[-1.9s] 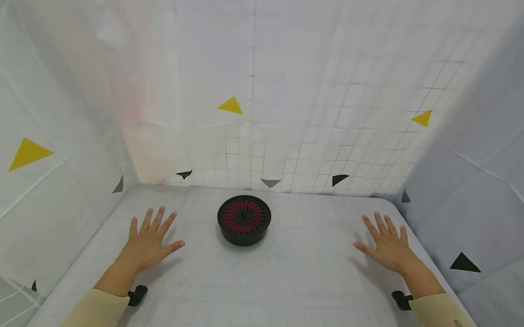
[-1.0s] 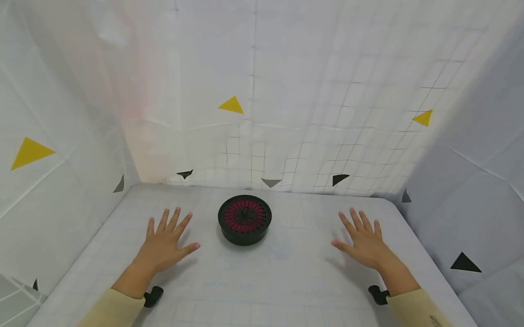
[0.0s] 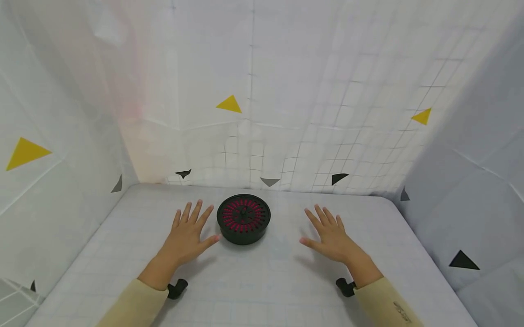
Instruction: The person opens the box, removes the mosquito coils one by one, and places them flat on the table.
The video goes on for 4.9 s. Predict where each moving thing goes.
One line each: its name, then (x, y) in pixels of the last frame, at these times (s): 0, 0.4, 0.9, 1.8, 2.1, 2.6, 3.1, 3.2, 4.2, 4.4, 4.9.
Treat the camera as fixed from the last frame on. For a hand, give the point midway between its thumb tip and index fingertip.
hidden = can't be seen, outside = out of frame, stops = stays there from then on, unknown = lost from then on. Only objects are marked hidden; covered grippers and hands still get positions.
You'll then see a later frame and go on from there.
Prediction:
left hand: (221, 222) (231, 217) (241, 212) (249, 206) (251, 206) (252, 207) (252, 207) (252, 208) (251, 209) stops
right hand: (309, 225) (296, 226) (285, 224) (276, 218) (274, 218) (272, 219) stops

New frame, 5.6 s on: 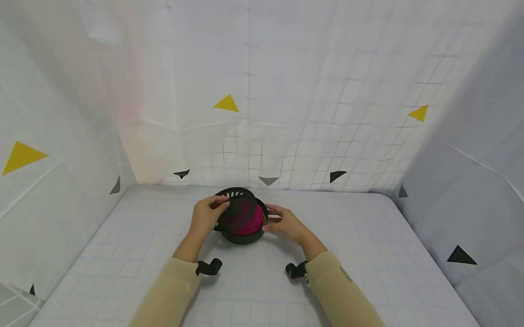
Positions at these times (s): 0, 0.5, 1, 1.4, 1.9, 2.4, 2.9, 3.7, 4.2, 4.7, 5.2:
round black slotted lid: (232, 208) (219, 206) (201, 205) (185, 205) (169, 206) (155, 207) (144, 210) (140, 215) stops
left hand: (234, 200) (221, 198) (201, 198) (184, 198) (167, 199) (154, 200) (145, 202) stops

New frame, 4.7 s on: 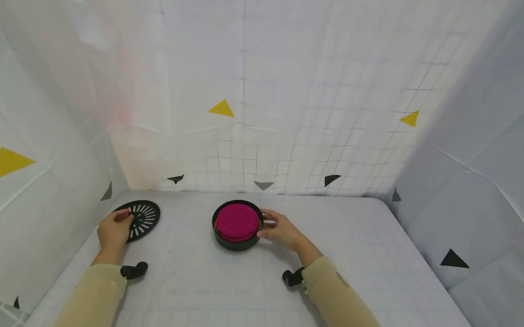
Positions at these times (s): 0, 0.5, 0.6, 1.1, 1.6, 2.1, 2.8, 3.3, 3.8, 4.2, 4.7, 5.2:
left hand: (134, 214) (137, 211) (137, 211) (146, 207) (165, 207) (186, 208) (214, 208) (223, 208) (231, 206) (234, 206) (240, 207) (238, 206)

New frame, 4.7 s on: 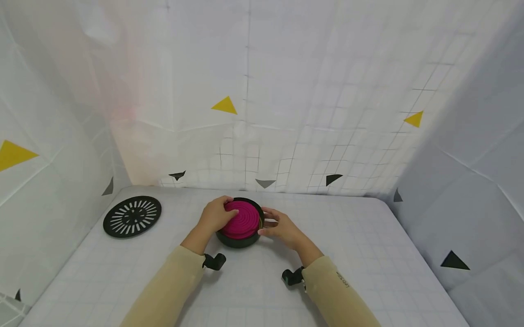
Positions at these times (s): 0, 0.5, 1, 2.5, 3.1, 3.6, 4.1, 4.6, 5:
magenta mosquito coil: (238, 218) (239, 218) (242, 218) hidden (242, 216) (241, 217) (239, 217) (229, 217) (222, 219)

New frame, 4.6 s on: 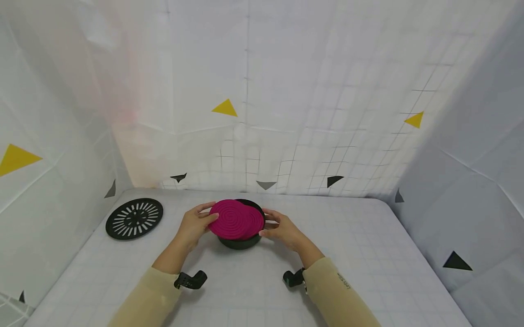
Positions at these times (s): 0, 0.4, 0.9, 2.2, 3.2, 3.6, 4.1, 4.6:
magenta mosquito coil: (230, 219) (223, 220) (212, 219) (188, 212) (186, 217) stops
left hand: (222, 209) (216, 210) (204, 210) (176, 209) (177, 214) (178, 216) (178, 218) (177, 222)

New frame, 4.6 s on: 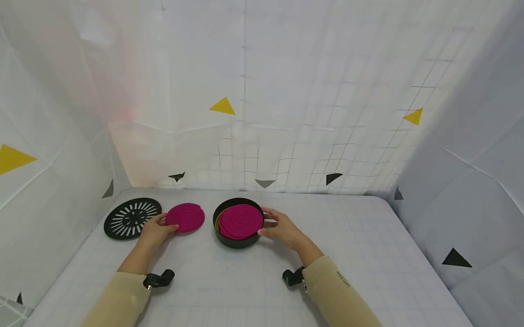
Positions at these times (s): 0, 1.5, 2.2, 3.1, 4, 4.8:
left hand: (176, 221) (175, 225) (184, 222) (207, 219) (227, 211) (235, 208)

